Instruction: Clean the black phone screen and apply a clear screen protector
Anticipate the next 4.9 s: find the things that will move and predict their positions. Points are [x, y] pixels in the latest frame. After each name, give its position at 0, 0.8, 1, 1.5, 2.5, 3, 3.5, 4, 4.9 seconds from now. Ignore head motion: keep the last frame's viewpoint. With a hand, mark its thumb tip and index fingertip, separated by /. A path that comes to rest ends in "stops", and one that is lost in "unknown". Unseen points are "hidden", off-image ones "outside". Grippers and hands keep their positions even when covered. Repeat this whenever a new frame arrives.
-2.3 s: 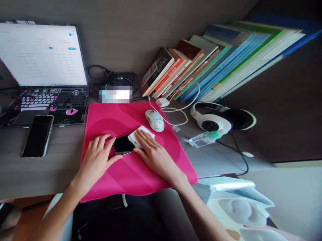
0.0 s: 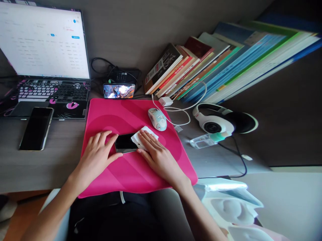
white cleaning wipe: [143, 136] [143, 135] [145, 141] [141, 134] [137, 145] [128, 144] [122, 142] [148, 141] [150, 139]
left hand: [120, 152]/[118, 135] [120, 151]/[118, 135] [120, 152]/[118, 136] [119, 151]/[117, 134] [119, 151]/[117, 133] [114, 149]/[116, 134] [111, 148]/[116, 132] [120, 151]/[118, 133] [121, 150]/[118, 133]
right hand: [139, 151]/[138, 132] [137, 151]/[136, 132] [138, 158]/[139, 137] [134, 148]/[134, 131] [126, 167]/[129, 143] [116, 168]/[119, 144] [115, 161]/[110, 144] [149, 151]/[137, 144] [150, 150]/[140, 140]

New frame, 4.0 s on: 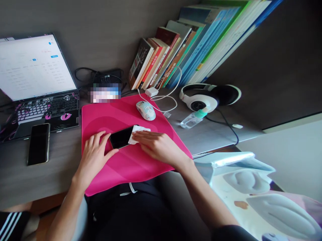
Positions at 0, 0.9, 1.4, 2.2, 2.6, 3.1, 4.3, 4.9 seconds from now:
white cleaning wipe: [138, 134] [141, 132] [155, 123] [157, 125] stops
clear spray bottle with green top: [193, 119] [193, 119] [193, 119] [193, 115] [199, 115] [175, 128] [139, 144] [192, 118]
left hand: [116, 149]/[111, 133] [116, 148]/[111, 133] [118, 149]/[112, 127] [115, 148]/[111, 134] [116, 148]/[110, 134] [120, 150]/[111, 135] [92, 140]/[97, 142] [115, 145]/[110, 133]
right hand: [141, 143]/[130, 139] [142, 141]/[132, 135] [159, 130]/[150, 118] [190, 118]/[194, 113] [206, 115]/[193, 93] [168, 131]/[166, 107] [144, 146]/[130, 135] [185, 118]/[199, 97]

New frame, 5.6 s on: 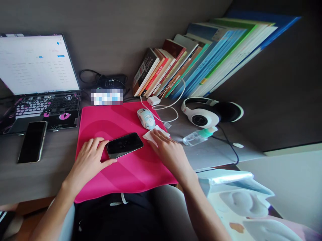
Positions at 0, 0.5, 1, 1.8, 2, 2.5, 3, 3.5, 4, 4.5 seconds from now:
white cleaning wipe: [155, 135] [137, 146] [138, 148] [125, 144] [125, 150] [119, 150] [111, 150] [111, 151] [134, 149] [132, 137]
left hand: [114, 159]/[109, 142] [114, 156]/[109, 140] [113, 157]/[109, 140] [113, 157]/[108, 142] [112, 156]/[108, 142] [108, 156]/[108, 142] [102, 155]/[107, 142] [102, 155]/[108, 140] [113, 156]/[109, 139] [113, 157]/[108, 140]
right hand: [152, 140]/[149, 133] [136, 159]/[132, 144] [133, 161]/[131, 141] [120, 165]/[119, 141] [120, 172]/[118, 147] [110, 178]/[111, 150] [105, 177]/[105, 152] [106, 176]/[107, 155] [135, 157]/[131, 147] [131, 149]/[129, 133]

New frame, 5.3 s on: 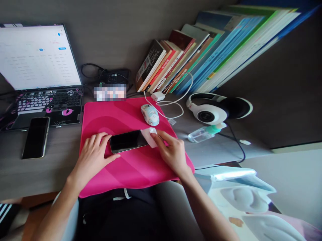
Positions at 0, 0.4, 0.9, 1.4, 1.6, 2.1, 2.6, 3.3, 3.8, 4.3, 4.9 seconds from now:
white cleaning wipe: [150, 137] [146, 136] [136, 135] [138, 145] [131, 136] [128, 143] [127, 152] [117, 145] [114, 147] [115, 151] [139, 139]
left hand: [117, 153]/[111, 136] [118, 152]/[113, 135] [119, 153]/[114, 135] [118, 152]/[115, 136] [118, 152]/[114, 137] [117, 153]/[114, 137] [116, 153]/[114, 137] [110, 152]/[113, 137] [107, 151]/[112, 137] [106, 150]/[112, 137] [117, 153]/[114, 136]
right hand: [153, 137]/[148, 135] [148, 138]/[141, 132] [136, 145]/[133, 132] [136, 157]/[133, 139] [127, 153]/[127, 131] [124, 161]/[124, 137] [124, 169]/[123, 146] [112, 162]/[112, 142] [108, 166]/[109, 145] [114, 164]/[110, 153] [141, 145]/[134, 138]

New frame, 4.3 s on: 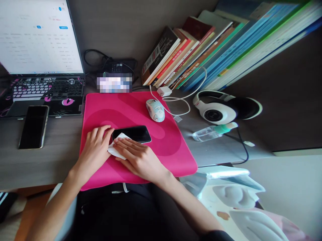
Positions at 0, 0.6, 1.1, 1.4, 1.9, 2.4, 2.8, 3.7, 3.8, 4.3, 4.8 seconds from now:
white cleaning wipe: [118, 145] [144, 133] [142, 132] [147, 146] [137, 129] [117, 134] [119, 144] [127, 133] [128, 134] [135, 130] [138, 130]
left hand: [108, 144]/[114, 130] [119, 147]/[116, 129] [119, 146]/[116, 128] [119, 146]/[116, 128] [119, 146]/[116, 129] [113, 142]/[111, 128] [108, 144]/[113, 127] [118, 145]/[116, 127] stops
right hand: [117, 158]/[112, 146] [145, 140]/[138, 132] [142, 142]/[138, 131] [148, 155]/[143, 143] [128, 145]/[133, 122] [106, 157]/[109, 132] [116, 165]/[114, 144] [122, 150]/[123, 129] [124, 152]/[124, 131] [131, 144]/[133, 126] [133, 142]/[136, 124]

